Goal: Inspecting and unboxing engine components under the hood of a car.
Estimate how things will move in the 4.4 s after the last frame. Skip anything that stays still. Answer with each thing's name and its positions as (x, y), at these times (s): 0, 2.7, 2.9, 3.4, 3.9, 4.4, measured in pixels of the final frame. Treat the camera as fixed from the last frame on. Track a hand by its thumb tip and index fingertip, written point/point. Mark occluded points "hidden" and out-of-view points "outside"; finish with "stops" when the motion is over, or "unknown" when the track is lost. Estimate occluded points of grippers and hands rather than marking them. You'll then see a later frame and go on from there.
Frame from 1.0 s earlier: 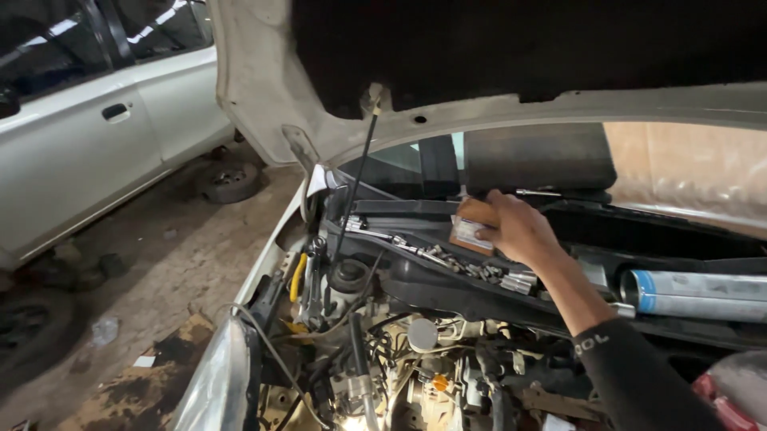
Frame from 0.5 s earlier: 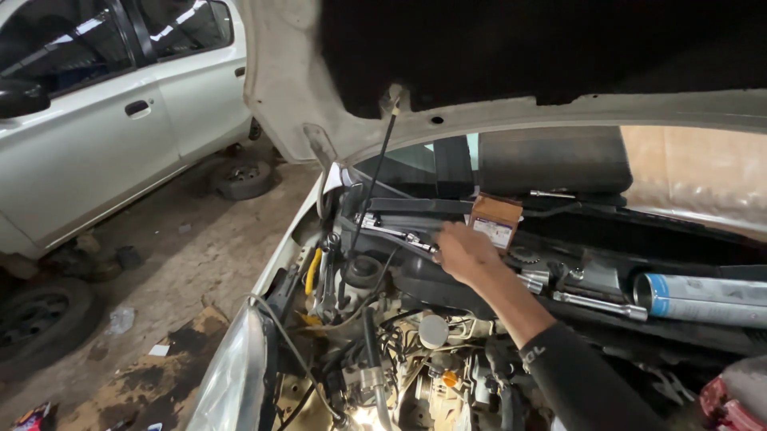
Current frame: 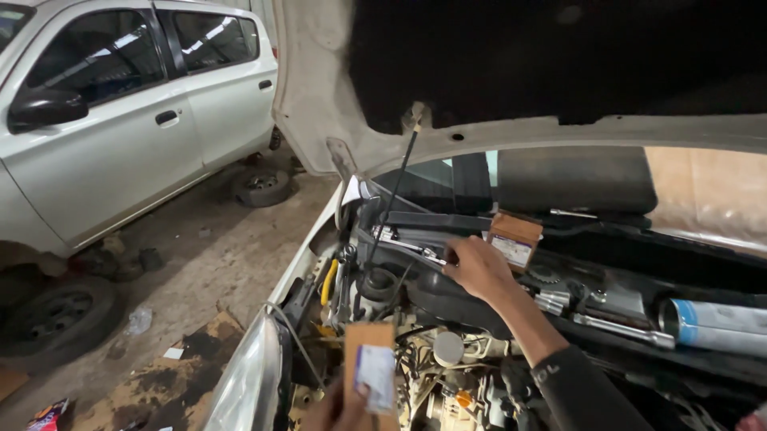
long flat brown cardboard box: (370, 374) outside outside outside outside outside
left hand: (354, 382)/(350, 361) outside outside outside outside outside

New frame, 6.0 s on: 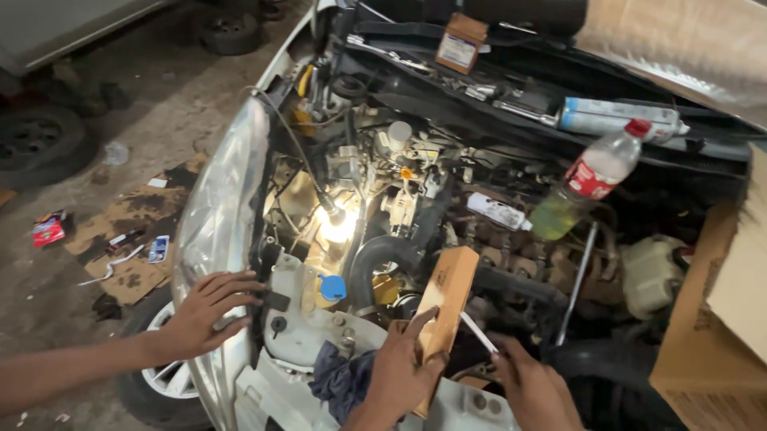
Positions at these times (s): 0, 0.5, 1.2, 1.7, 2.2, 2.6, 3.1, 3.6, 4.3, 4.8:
long flat brown cardboard box: (442, 321) (435, 319) (452, 339) (450, 341) (445, 348) (457, 342) (448, 346) (454, 339) (475, 357) hidden
thin metal knife: (481, 335) (484, 336) (490, 337) (483, 341) (490, 339) (484, 340) (499, 352) (493, 349) (522, 371) hidden
white plastic bag: hidden hidden hidden hidden (450, 351) (451, 353) (452, 355) (464, 330) (424, 336) (411, 297)
left hand: (246, 320)/(257, 303) (440, 339)/(429, 302) (432, 373)/(432, 335) (439, 383)/(428, 337) (426, 359)/(429, 336) (447, 407)/(442, 333) (418, 359)/(419, 334) (431, 381)/(439, 355) (403, 323)/(396, 327) (388, 299)/(386, 288)
right hand: (497, 359)/(495, 339) (466, 397)/(456, 370) (456, 356)/(457, 356) (447, 365)/(450, 357) (456, 362)/(461, 350) (454, 357)/(462, 350) (463, 364)/(468, 358) (455, 352)/(465, 351) (482, 368)/(485, 363) unknown

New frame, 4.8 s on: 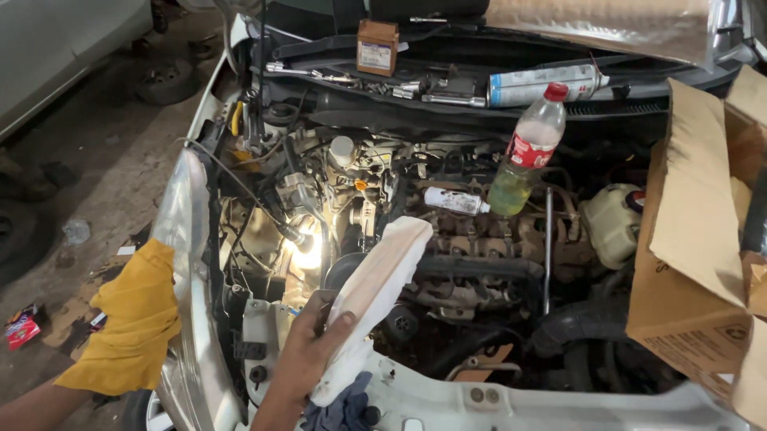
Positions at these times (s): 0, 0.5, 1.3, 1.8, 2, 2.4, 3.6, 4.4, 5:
thin metal knife: hidden hidden (437, 362) (472, 348) (468, 345) (476, 348) (443, 328) (500, 398) (469, 342)
white plastic bag: (373, 305) (416, 331) (388, 334) (399, 321) (410, 330) (426, 338) (426, 340) (416, 338) (423, 349)
left hand: (349, 313)/(348, 302) (400, 343)/(394, 329) (401, 350)/(395, 336) (398, 308)/(392, 293) (412, 325)/(407, 299) (425, 335)/(415, 304) (416, 301)/(406, 306) (408, 300)/(401, 303) (413, 357)/(404, 313)

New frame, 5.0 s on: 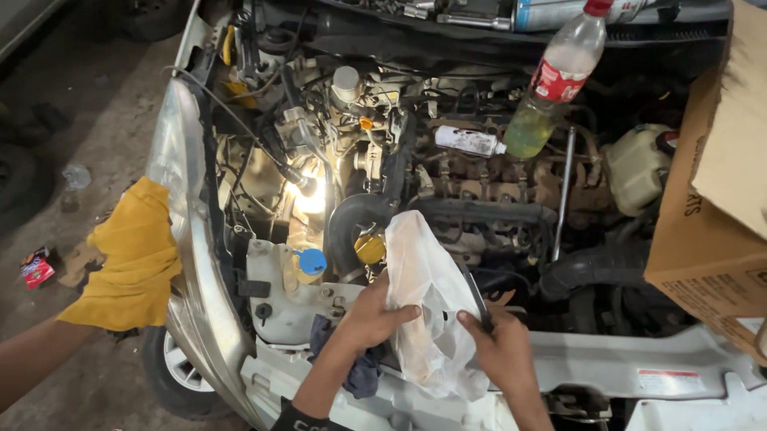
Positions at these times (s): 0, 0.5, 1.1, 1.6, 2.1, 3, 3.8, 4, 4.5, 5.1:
thin metal knife: (476, 299) (469, 314) (464, 318) (495, 326) (429, 373) hidden (622, 238) (560, 232) (548, 291) (502, 350)
white plastic bag: (428, 305) (423, 316) (426, 333) (436, 343) (429, 331) (465, 338) hidden hidden hidden hidden
yellow-brown wrapping paper: hidden hidden hidden (419, 361) (415, 401) (551, 361) (508, 290) (468, 292) (486, 336) (457, 327)
left hand: (417, 313)/(408, 269) (410, 309)/(410, 281) (426, 401)/(418, 374) (403, 420)/(401, 400) (416, 418)/(417, 402) (422, 386)/(444, 316) unknown
right hand: (462, 315)/(474, 320) (447, 338)/(450, 339) (447, 343)/(452, 350) (480, 351)/(490, 344) (436, 386)/(418, 368) (572, 399)/(561, 381) (571, 248)/(548, 255) (514, 248)/(501, 260) (505, 301)/(490, 307) (462, 353)/(467, 349)

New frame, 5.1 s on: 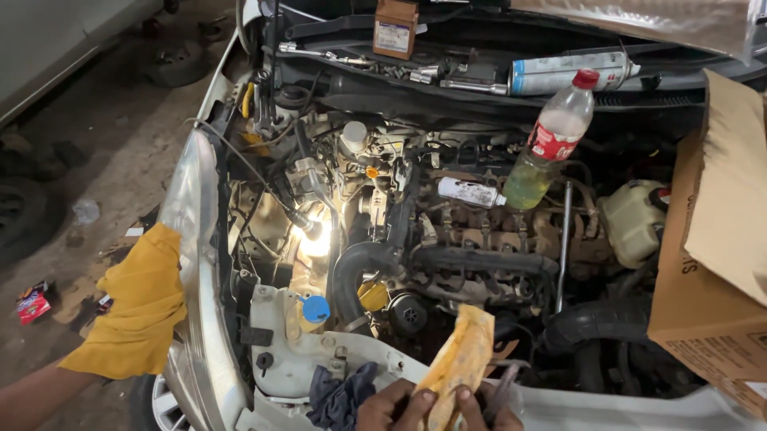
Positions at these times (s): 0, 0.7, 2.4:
thin metal knife: (502, 390) (491, 370) (462, 371)
yellow-brown wrapping paper: (457, 365) (431, 371) hidden
metal chain guide: hidden (447, 398) (447, 371)
left hand: (426, 397)/(424, 396) (388, 373)/(393, 373) outside/(258, 426)
right hand: (462, 393)/(467, 389) (458, 387)/(460, 380) (430, 402)/(432, 369)

